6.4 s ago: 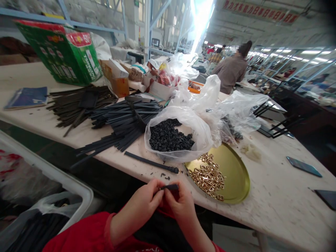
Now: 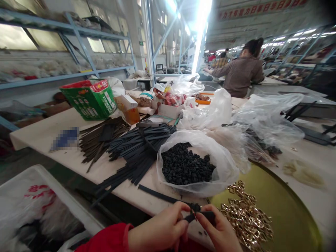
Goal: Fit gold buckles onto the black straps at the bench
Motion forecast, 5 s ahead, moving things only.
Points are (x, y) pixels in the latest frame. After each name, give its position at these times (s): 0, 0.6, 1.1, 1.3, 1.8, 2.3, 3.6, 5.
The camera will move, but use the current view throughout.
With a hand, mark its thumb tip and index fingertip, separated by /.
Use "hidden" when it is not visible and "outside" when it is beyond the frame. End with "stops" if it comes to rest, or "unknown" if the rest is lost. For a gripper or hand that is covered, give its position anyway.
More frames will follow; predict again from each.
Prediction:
black strap: (191, 217) (183, 202) (180, 201) (182, 202) (186, 195) (185, 202) (181, 232) (184, 225)
gold buckle: (192, 212) hidden hidden hidden hidden hidden (185, 224) (185, 220)
small black keeper loop: hidden hidden hidden hidden (192, 192) (191, 197) (199, 224) (195, 225)
left hand: (184, 226)/(193, 215) (178, 203)/(180, 210) (177, 205)/(181, 201) (179, 205)/(181, 207) (183, 197)/(182, 203) (180, 205)/(181, 210) (187, 237)/(189, 223) (183, 226)/(187, 226)
right hand: (197, 213)/(199, 218) (203, 172)/(200, 171) (200, 175)/(197, 172) (201, 175)/(199, 175) (192, 190)/(194, 191) (193, 198)/(194, 195) (189, 228)/(189, 222) (184, 225)/(187, 217)

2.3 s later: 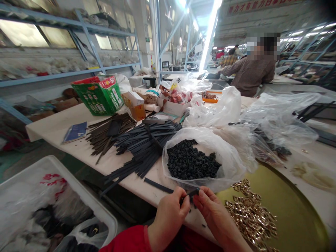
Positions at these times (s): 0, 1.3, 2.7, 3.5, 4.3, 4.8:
black strap: (190, 195) (186, 221) (189, 216) (188, 221) (194, 231) (191, 226)
gold buckle: hidden (191, 215) (191, 212) (184, 212) (194, 219) (200, 227)
small black keeper loop: (197, 191) (204, 215) (200, 216) hidden hidden hidden
left hand: (185, 198)/(186, 202) (192, 226)/(194, 214) (188, 217)/(192, 217) (184, 217)/(188, 203) (190, 221)/(189, 204) (196, 232)/(196, 234)
right hand: (199, 191)/(199, 190) (195, 218)/(194, 213) (189, 216)/(192, 209) (194, 221)/(186, 216) (196, 222)/(190, 219) (201, 219)/(201, 225)

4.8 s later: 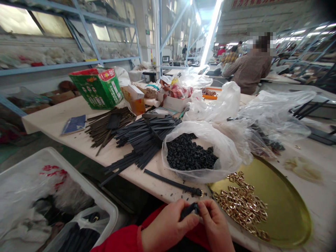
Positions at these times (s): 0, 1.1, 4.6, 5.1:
black strap: (188, 211) (185, 221) (169, 179) (169, 179)
black strap: hidden hidden (147, 148) (150, 167)
gold buckle: (196, 211) (187, 221) hidden hidden
left hand: (193, 215)/(193, 217) (184, 229)/(187, 226) (149, 157)/(150, 157) unknown
right hand: (198, 204)/(198, 210) (189, 221)/(190, 228) unknown

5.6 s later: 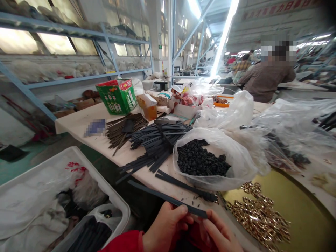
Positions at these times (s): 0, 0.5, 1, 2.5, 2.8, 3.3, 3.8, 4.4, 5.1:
black strap: (168, 199) (168, 198) (183, 191) (198, 189) (198, 201) (180, 220) (179, 227) (185, 231) (191, 217)
left hand: (189, 209)/(188, 205) (191, 203)/(190, 205) (194, 207)/(195, 196) (195, 194)/(201, 201) (197, 207)/(205, 214) (182, 209)/(190, 223) (180, 216)/(187, 226) (181, 232)/(191, 237) (189, 218)/(190, 226)

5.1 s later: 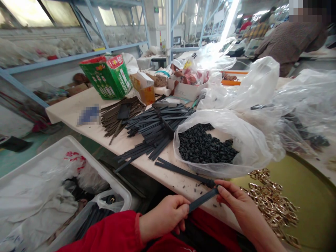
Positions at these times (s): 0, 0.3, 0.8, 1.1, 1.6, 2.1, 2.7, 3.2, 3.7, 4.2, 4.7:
black strap: (192, 206) (192, 210) (198, 197) (200, 198) (204, 207) (205, 204) (204, 195) (213, 196) (207, 190) (207, 191) (208, 194)
left hand: (191, 209)/(192, 216) (187, 212)/(194, 219) (197, 199)/(203, 216) (197, 201)/(195, 211) (202, 211)/(201, 223) (204, 208)/(206, 200) (203, 198)/(203, 207) (217, 202)/(222, 204) (213, 194)/(212, 200) (212, 197)/(214, 202) (214, 201)/(213, 206)
right hand: (218, 187)/(215, 183) (216, 188)/(213, 184) (213, 195)/(208, 190) (217, 196)/(210, 189) (209, 211)/(205, 208) (221, 199)/(217, 193) (246, 184)/(248, 188) (215, 204)/(208, 186) (215, 204)/(210, 205) (212, 209)/(210, 215) (213, 211)/(213, 221)

